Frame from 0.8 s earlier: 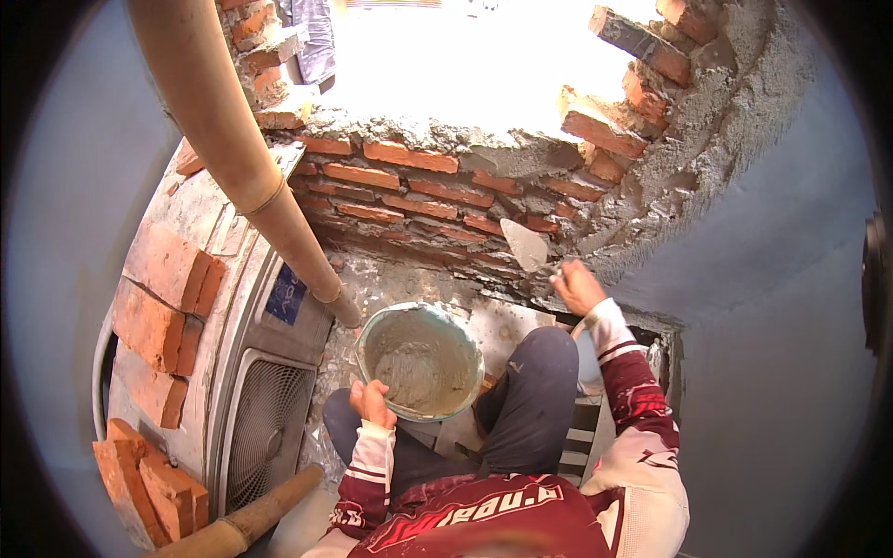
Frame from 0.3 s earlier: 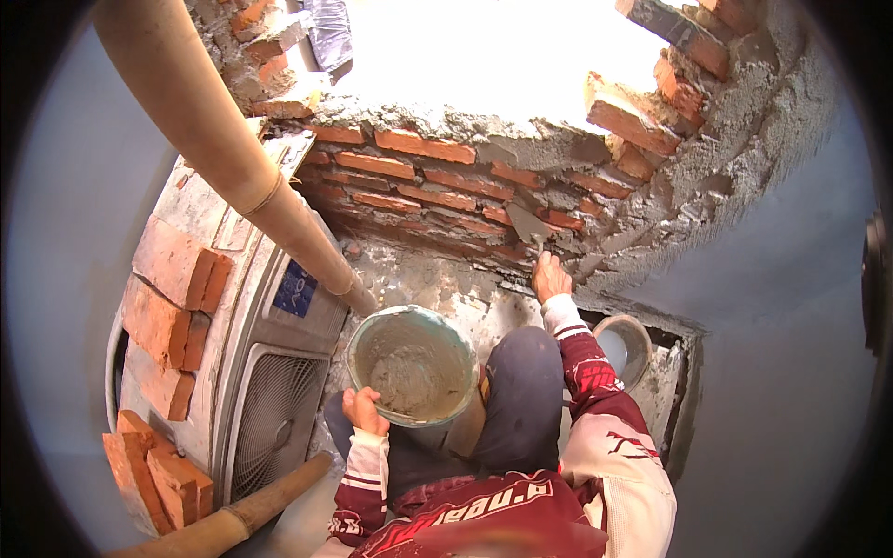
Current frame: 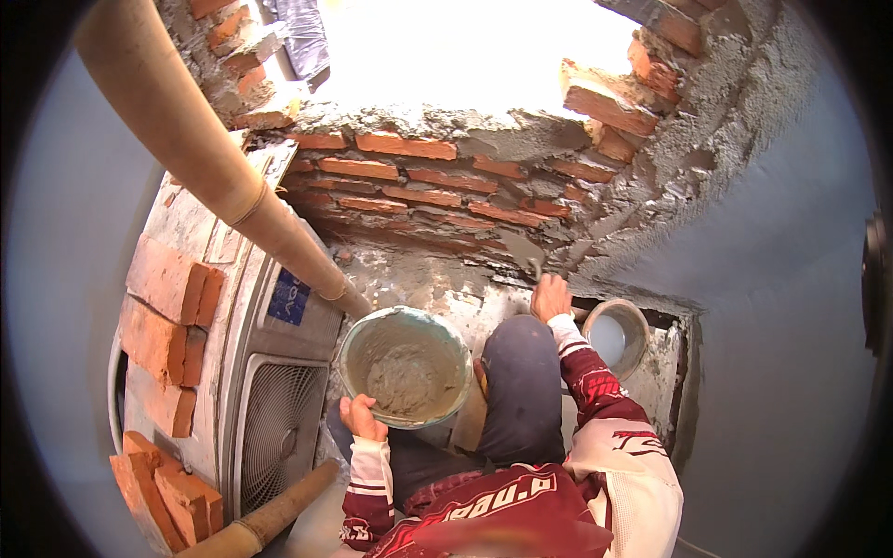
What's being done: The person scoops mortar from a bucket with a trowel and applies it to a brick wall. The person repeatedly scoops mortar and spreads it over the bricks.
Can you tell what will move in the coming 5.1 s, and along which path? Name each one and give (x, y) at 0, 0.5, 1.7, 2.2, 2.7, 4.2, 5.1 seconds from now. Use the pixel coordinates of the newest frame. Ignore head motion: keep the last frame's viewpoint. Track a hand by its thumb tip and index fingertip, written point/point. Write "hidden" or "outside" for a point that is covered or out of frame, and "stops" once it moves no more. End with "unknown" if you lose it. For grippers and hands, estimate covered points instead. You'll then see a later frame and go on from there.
green plastic mortar bucket: (405, 367) (412, 363) (391, 337) (390, 344) (397, 338) (396, 347) (379, 343)
pointed metal trowel: (525, 254) (564, 199) (415, 312) (407, 351) (400, 299) (397, 375) (394, 355)
left hand: (369, 401)/(357, 396) (371, 396)/(360, 394) (369, 366)/(357, 338) (350, 373)/(346, 358) (357, 359)/(350, 331) (368, 379)/(361, 381) (346, 376)/(336, 370)
right hand: (534, 285)/(542, 279) (567, 240)/(578, 237) (440, 344)/(441, 335) (432, 356)/(434, 350) (418, 328)/(422, 324) (406, 390)/(420, 388) (430, 370)/(442, 367)

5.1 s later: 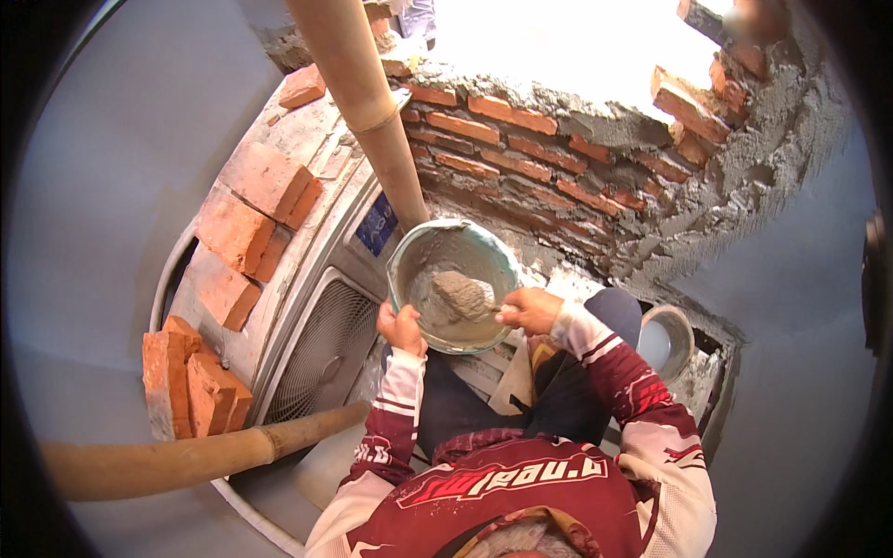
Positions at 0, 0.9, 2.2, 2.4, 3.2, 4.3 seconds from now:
green plastic mortar bucket: (453, 286) (450, 323) (474, 273) (470, 276) (463, 283) (467, 283)
pointed metal trowel: (467, 297) (464, 55) (481, 261) (478, 247) (470, 296) hidden
left hand: (414, 311)/(406, 303) (415, 360)/(400, 370) (420, 299)/(414, 282) (419, 298)/(413, 288) (424, 309)/(424, 296) (450, 328)/(441, 332)
right hand: (498, 317)/(508, 319) (492, 62)/(493, 63) (502, 291)/(505, 289) (496, 276)/(500, 274) (490, 320)/(491, 314) (486, 328)/(494, 323)

